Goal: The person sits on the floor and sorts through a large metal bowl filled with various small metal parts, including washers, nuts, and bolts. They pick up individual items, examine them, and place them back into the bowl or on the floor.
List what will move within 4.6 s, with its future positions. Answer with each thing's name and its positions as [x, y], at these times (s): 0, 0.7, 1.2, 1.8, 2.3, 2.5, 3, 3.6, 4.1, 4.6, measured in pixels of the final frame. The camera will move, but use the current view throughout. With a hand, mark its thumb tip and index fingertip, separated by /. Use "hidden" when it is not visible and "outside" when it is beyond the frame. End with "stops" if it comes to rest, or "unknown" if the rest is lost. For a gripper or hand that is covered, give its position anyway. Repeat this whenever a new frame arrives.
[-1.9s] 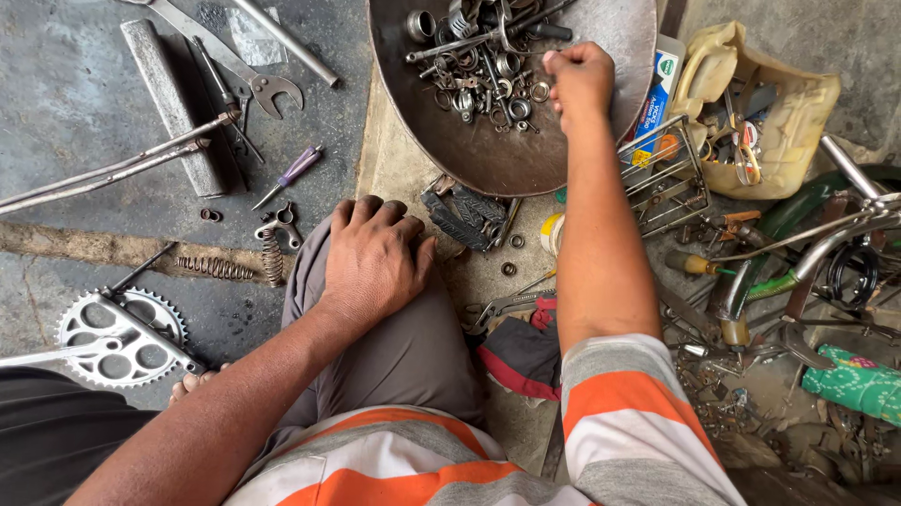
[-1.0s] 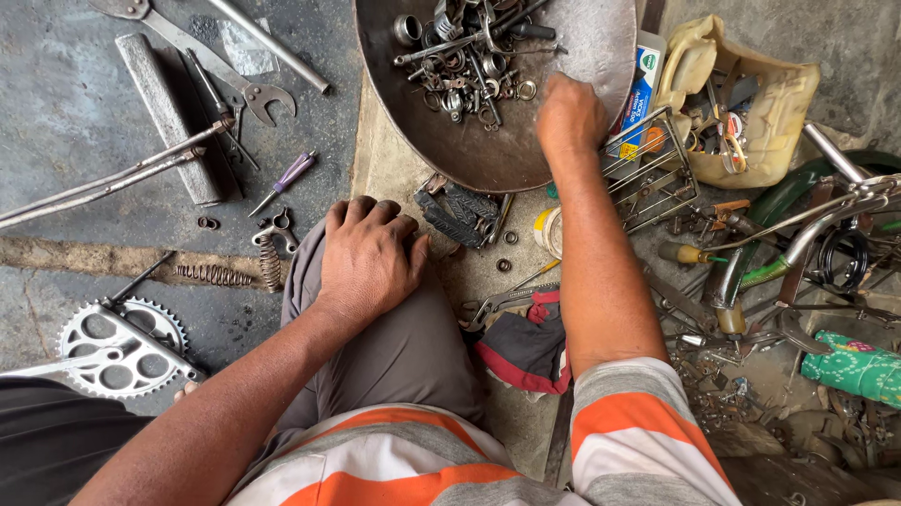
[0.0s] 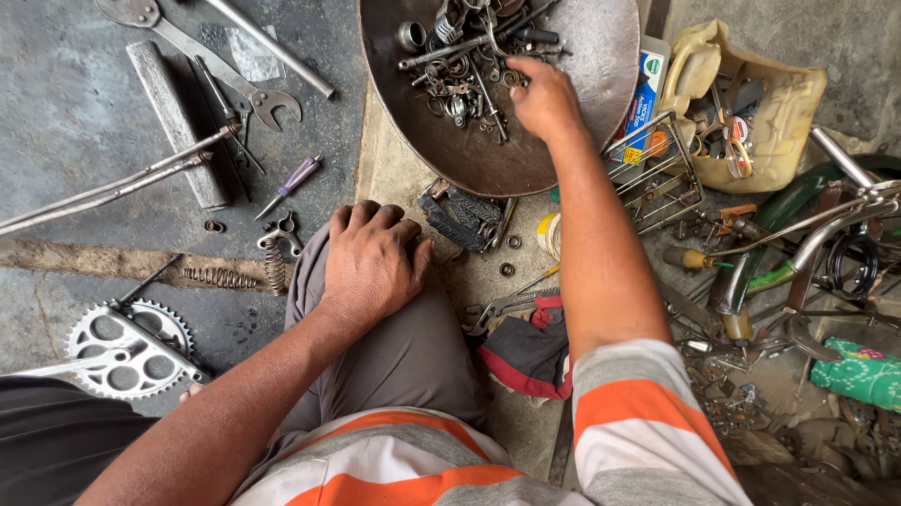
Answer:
left hand: [427, 243]/[410, 232] [445, 160]/[392, 144] [435, 149]/[408, 125] stops
right hand: [511, 85]/[508, 57] [531, 41]/[523, 34] [519, 37]/[503, 12] [547, 55]/[534, 54] [521, 56]/[521, 38] [531, 47]/[538, 40] [518, 100]/[525, 91] [487, 103]/[479, 84] [468, 91]/[457, 61] [488, 99]/[481, 81]

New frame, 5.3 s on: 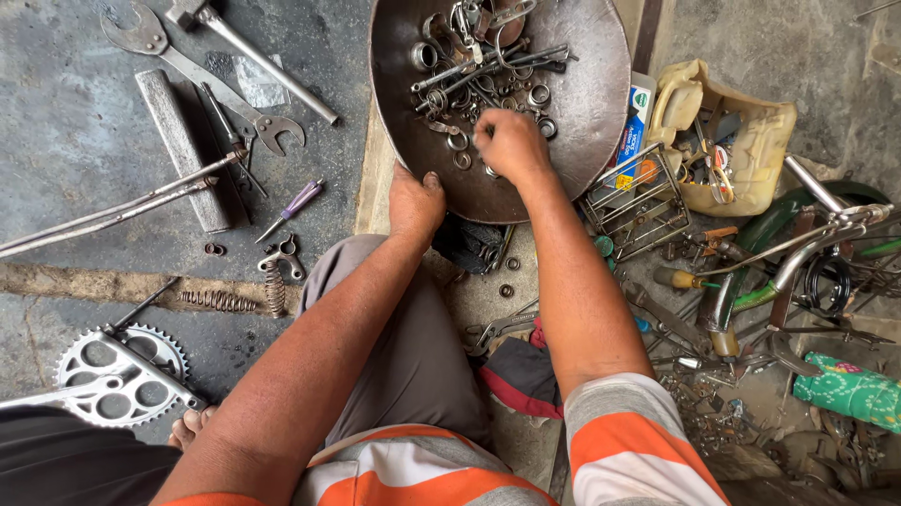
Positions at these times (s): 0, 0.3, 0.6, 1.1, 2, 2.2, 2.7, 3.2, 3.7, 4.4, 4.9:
dark metal axle: hidden hidden hidden [508, 67] [508, 176] [508, 178] [523, 153] [541, 123] stops
left hand: [434, 169]/[412, 150] [434, 170]/[413, 148] [434, 170]/[414, 149] [434, 170]/[413, 149] [434, 168]/[406, 148] [433, 166]/[400, 146] [432, 170]/[407, 151] [434, 166]/[400, 147] [433, 168]/[393, 152] [434, 167]/[411, 147] [436, 167]/[414, 144]
right hand: [473, 125]/[474, 116] [477, 87]/[468, 59] [495, 67]/[489, 37] [520, 74]/[513, 47] [534, 176]/[524, 156] [536, 174]/[538, 155] [497, 145]/[488, 140] [493, 158]/[494, 139] [534, 176]/[530, 172] [454, 118]/[454, 69] [482, 108]/[472, 103]

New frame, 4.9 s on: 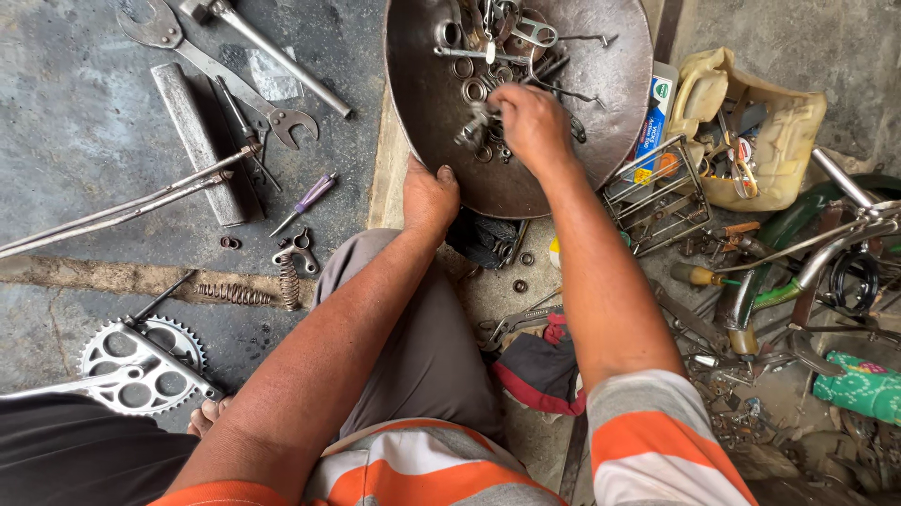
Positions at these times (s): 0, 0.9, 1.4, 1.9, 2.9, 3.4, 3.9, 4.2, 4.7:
round bicycle bell mechanism: hidden hidden hidden hidden hidden [496, 16] [556, 12] [532, 20] [532, 20]
long silver bolt rod: [479, 55] [479, 55] [479, 55] [479, 55] [479, 55] [465, 60] [475, 67] [472, 68] [528, 58]
U-shaped brake stirrup: [566, 67] [566, 67] [566, 67] [566, 67] [566, 67] [566, 67] [584, 68] [595, 68] [612, 69]
left hand: [448, 160]/[427, 137] [447, 162]/[421, 137] [448, 161]/[420, 142] [448, 163]/[422, 140] [448, 160]/[412, 142] [448, 157]/[422, 139] [449, 165]/[429, 144] [449, 166]/[427, 147] [458, 161]/[446, 154]
right hand: [496, 100]/[486, 95] [498, 137]/[499, 106] [537, 119]/[541, 99] [503, 147]/[513, 140] [554, 113]/[558, 111] [472, 72]/[457, 40] [571, 2]/outside [490, 80]/[508, 66] [554, 65]/[568, 52]

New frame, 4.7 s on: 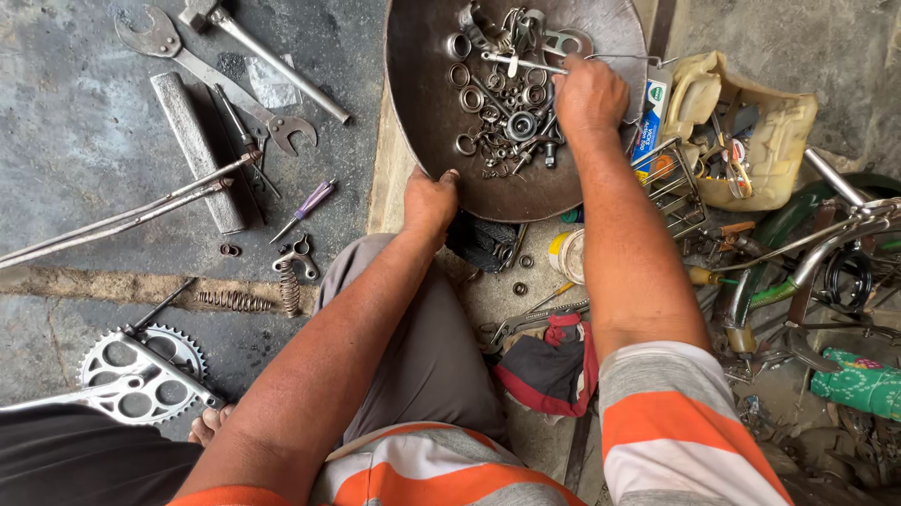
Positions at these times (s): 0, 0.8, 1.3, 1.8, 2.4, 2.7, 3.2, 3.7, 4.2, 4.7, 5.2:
large metal bowl: [515, 89] [498, 115] [520, 128] [520, 128] [520, 128] [520, 128] [520, 128] [520, 128] [520, 128] [492, 88] [326, 316]
long silver bolt rod: [524, 63] hidden hidden hidden hidden hidden [305, 313] stops
U-shaped brake stirrup: [608, 73] hidden hidden hidden hidden hidden [586, 103] stops
small metal cone nut: hidden hidden [513, 259] [523, 274] [523, 274] [523, 274] [523, 274] [523, 274] [523, 274] hidden hidden
left hand: [456, 165]/[444, 158] [436, 138]/[419, 128] [388, 203]/[373, 173] [387, 201]/[380, 178] [382, 199]/[375, 179] [359, 188]/[363, 183] [226, 182]/[261, 195] [242, 246]/[252, 230] [377, 134]/[349, 114] [391, 134]/[390, 108] [255, 344]/[253, 306]
right hand: [550, 70]/[563, 57] [537, 282]/[536, 276] [499, 257]/[504, 244] [531, 261]/[530, 244] [524, 283]/[533, 269] [527, 258]/[535, 254] [420, 208]/[425, 202] [472, 213]/[469, 200] [553, 224]/[576, 209] [545, 208]/[552, 201] [507, 355]/[515, 354]

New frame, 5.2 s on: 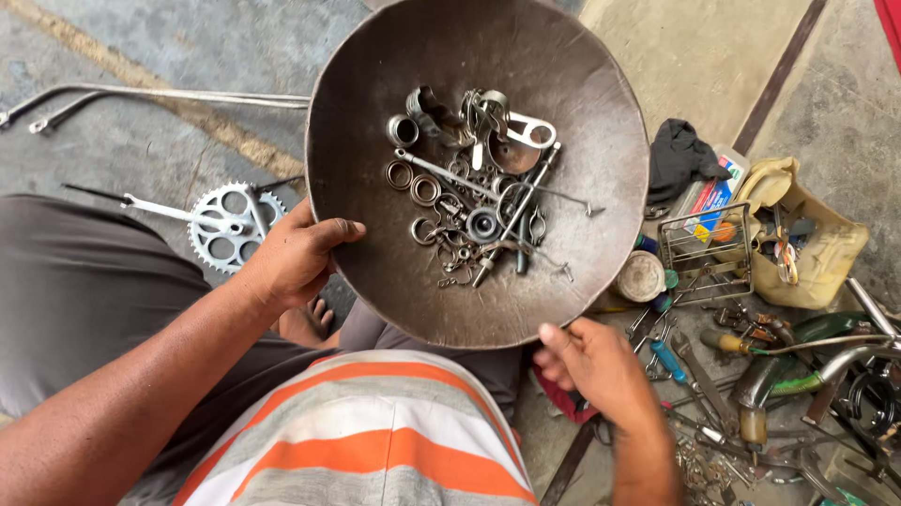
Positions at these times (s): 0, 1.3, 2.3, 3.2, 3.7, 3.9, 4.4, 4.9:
large metal bowl: [477, 169] [471, 182] stops
flat silver bracket with holes: [529, 131] [544, 189] [622, 186] [530, 161] [564, 143] [497, 137] stops
round bicycle bell mechanism: [484, 112] [562, 124] [650, 139] [451, 119] stops
left hand: [355, 227]/[363, 202] [354, 235]/[366, 212] [353, 232]/[361, 209] [360, 239]/[369, 216] stops
right hand: [544, 332]/[546, 341] [594, 171]/[594, 151] [656, 196]/[680, 152] [557, 140]/[554, 97] [537, 180]/[531, 151] [504, 193]/[509, 182] [491, 199]/[500, 190] [554, 168]/[557, 162]

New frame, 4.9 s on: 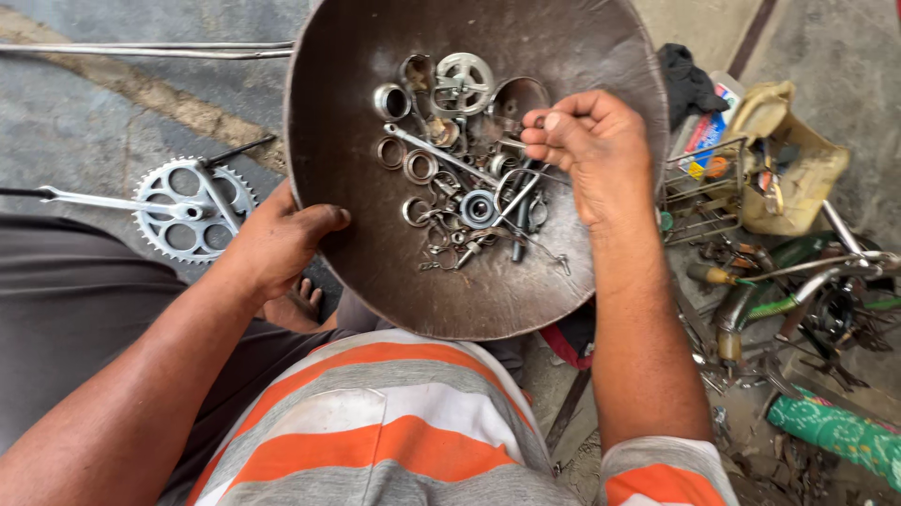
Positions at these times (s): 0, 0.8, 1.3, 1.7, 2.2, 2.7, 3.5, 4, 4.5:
U-shaped brake stirrup: [538, 214] [538, 214] [538, 214] [538, 214] [538, 214] [579, 137] stops
right hand: [552, 116]/[557, 110] [480, 148]/[483, 147] [476, 153]/[487, 144] [503, 133]/[516, 128] [449, 234]/[451, 199] [544, 221]/[529, 193] [503, 232]/[500, 222] [452, 225]/[458, 195] [480, 237]/[475, 224]

